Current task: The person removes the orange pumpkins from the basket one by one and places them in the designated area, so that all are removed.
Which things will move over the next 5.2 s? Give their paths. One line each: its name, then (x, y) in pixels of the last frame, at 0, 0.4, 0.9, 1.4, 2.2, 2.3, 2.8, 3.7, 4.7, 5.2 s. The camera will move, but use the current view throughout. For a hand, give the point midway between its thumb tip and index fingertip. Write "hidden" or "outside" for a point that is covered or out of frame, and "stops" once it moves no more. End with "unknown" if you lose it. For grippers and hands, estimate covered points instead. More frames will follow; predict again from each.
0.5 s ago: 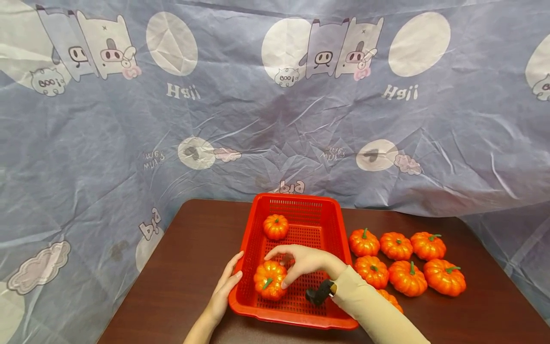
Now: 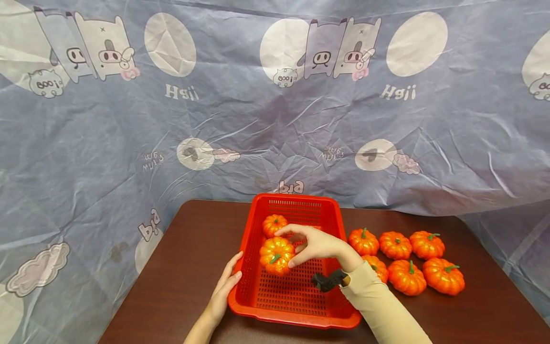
large orange pumpkin: (277, 255) (301, 244) (335, 242) (371, 247) (414, 281) (416, 286) (428, 306) (423, 317) stops
right hand: (288, 250) (314, 239) (350, 238) (389, 246) (434, 283) (438, 289) (448, 306) (442, 311) (420, 227) (377, 191)

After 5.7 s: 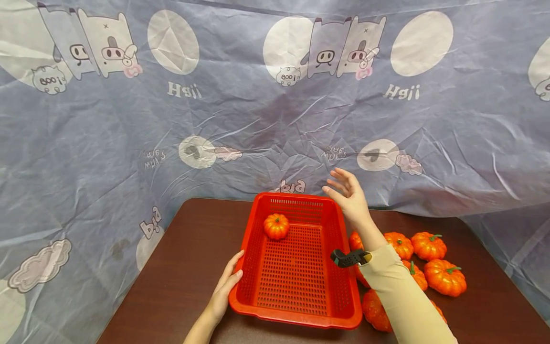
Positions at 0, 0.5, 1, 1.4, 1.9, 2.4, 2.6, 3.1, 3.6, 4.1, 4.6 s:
small orange pumpkin: (276, 226) (276, 226) (276, 226) (276, 226) (276, 226) (276, 225) (276, 225) (277, 221) (278, 215) (287, 205) (310, 199)
right hand: (337, 179) (305, 188) (293, 200) (290, 208) (284, 217) (284, 224) (285, 224) (285, 220) (288, 213) (296, 204) (321, 198)

